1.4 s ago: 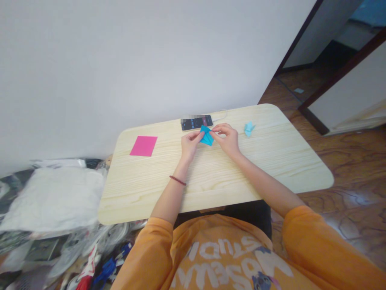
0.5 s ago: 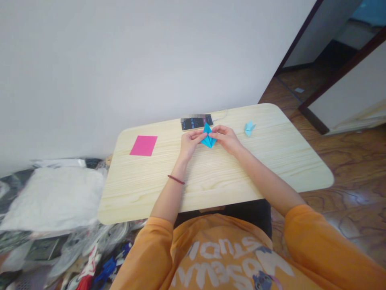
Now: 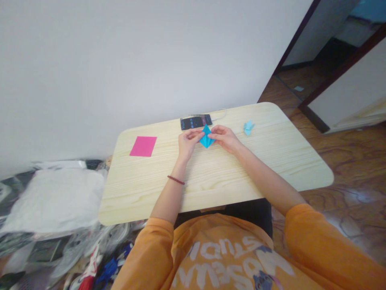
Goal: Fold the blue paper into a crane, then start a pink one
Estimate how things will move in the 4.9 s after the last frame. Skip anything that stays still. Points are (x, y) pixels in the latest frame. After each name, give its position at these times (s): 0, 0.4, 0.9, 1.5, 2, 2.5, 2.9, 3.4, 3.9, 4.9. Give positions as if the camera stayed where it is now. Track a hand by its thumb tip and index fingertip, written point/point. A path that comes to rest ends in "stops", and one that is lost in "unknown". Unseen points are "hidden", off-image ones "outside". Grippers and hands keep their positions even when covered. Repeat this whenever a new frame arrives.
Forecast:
left hand: (205, 133)/(202, 131) (207, 133)/(200, 133) (205, 133)/(203, 131) (210, 138)/(205, 132) (211, 139)/(206, 133) (209, 137)/(204, 133) (206, 134)/(202, 133) (204, 132)/(199, 131) (204, 131)/(200, 131) (199, 129)/(195, 130)
right hand: (208, 136)/(212, 133) (208, 136)/(212, 133) (209, 134)/(210, 132) (208, 132)/(210, 131) (207, 133)/(210, 133) (208, 133)/(209, 133) (205, 136)/(209, 133) (204, 139)/(206, 136) (202, 140)/(207, 138) (202, 142)/(204, 142)

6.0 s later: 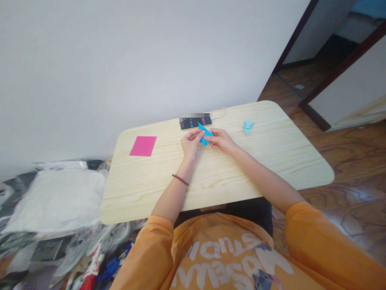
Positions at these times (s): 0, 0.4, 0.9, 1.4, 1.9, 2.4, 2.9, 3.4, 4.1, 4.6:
bright blue origami paper: (204, 135) (205, 138) (206, 140) (208, 141) (208, 143) (208, 144) (207, 144) (206, 144) (204, 140) (203, 137)
left hand: (205, 132)/(200, 131) (207, 133)/(202, 132) (209, 136)/(204, 134) (211, 140)/(207, 133) (212, 141)/(207, 137) (213, 141)/(209, 138) (213, 141)/(208, 139) (212, 141)/(207, 138) (210, 137)/(202, 135) (207, 134)/(199, 134)
right hand: (202, 137)/(208, 138) (206, 132)/(210, 139) (207, 132)/(208, 133) (208, 133)/(209, 132) (207, 133)/(209, 135) (209, 129)/(212, 134) (208, 130)/(212, 135) stops

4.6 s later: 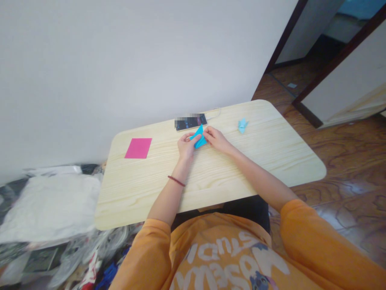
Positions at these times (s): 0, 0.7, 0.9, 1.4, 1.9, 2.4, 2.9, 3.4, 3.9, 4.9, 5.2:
bright blue origami paper: (199, 138) (198, 136) (198, 134) (199, 135) (201, 138) (206, 137) (208, 136) (203, 131) (201, 134) stops
left hand: (203, 134)/(195, 134) (200, 132)/(192, 133) (200, 131)/(192, 132) (201, 132)/(198, 132) (200, 132)/(199, 134) (200, 138)/(199, 137) (196, 133)/(195, 133) (201, 134)/(196, 133) (201, 136)/(197, 131) (197, 131)/(199, 133) (195, 129)/(198, 132)

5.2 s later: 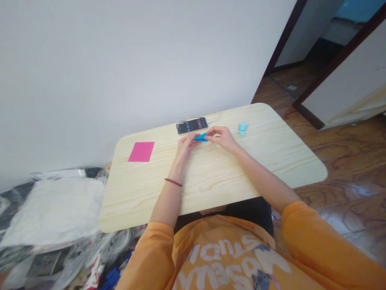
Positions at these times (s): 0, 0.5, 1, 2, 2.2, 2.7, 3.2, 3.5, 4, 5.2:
left hand: (196, 132)/(199, 135) (202, 137)/(196, 128) (203, 138)/(199, 134) (204, 138)/(201, 137) (205, 138)/(201, 137) (203, 137)/(199, 131) (211, 142)/(204, 131) (202, 135)/(201, 134) stops
right hand: (203, 138)/(206, 136) (206, 135)/(206, 134) (208, 136)/(204, 137) (206, 138)/(205, 140) (208, 138)/(206, 140) (208, 135)/(205, 133) (209, 134)/(211, 135) (205, 134)/(209, 133) (205, 135)/(208, 134) (204, 138)/(205, 136)

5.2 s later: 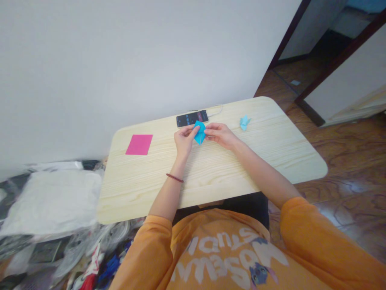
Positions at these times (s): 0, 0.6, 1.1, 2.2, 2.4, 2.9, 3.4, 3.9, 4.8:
bright blue origami paper: (200, 132) (205, 122) (205, 122) (209, 119) (209, 119) (209, 120) (208, 121) (206, 122) (204, 123)
left hand: (200, 126)/(197, 127) (208, 132)/(200, 123) stops
right hand: (204, 132)/(205, 130) (207, 125)/(213, 124) (207, 124)/(213, 124) (211, 120)/(216, 121) (211, 119)/(216, 121) (211, 119)/(216, 121) (209, 121)/(214, 121) (207, 123)/(212, 123) (204, 127)/(210, 125)

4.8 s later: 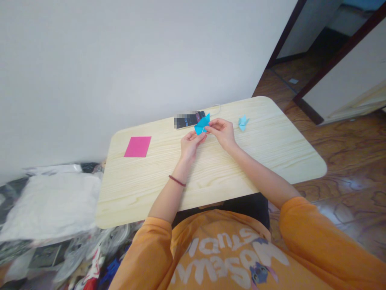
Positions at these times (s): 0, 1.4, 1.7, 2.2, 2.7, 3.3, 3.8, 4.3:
bright blue origami paper: (202, 124) (202, 125) (201, 127) (203, 124) (206, 123) (201, 127) (199, 132) (200, 134)
right hand: (203, 128)/(209, 126) (202, 128)/(208, 127) (202, 130)/(206, 125) (205, 126)/(210, 116) (208, 123)/(214, 115) (204, 130)/(206, 117) (203, 130)/(205, 128) (202, 132)/(205, 132)

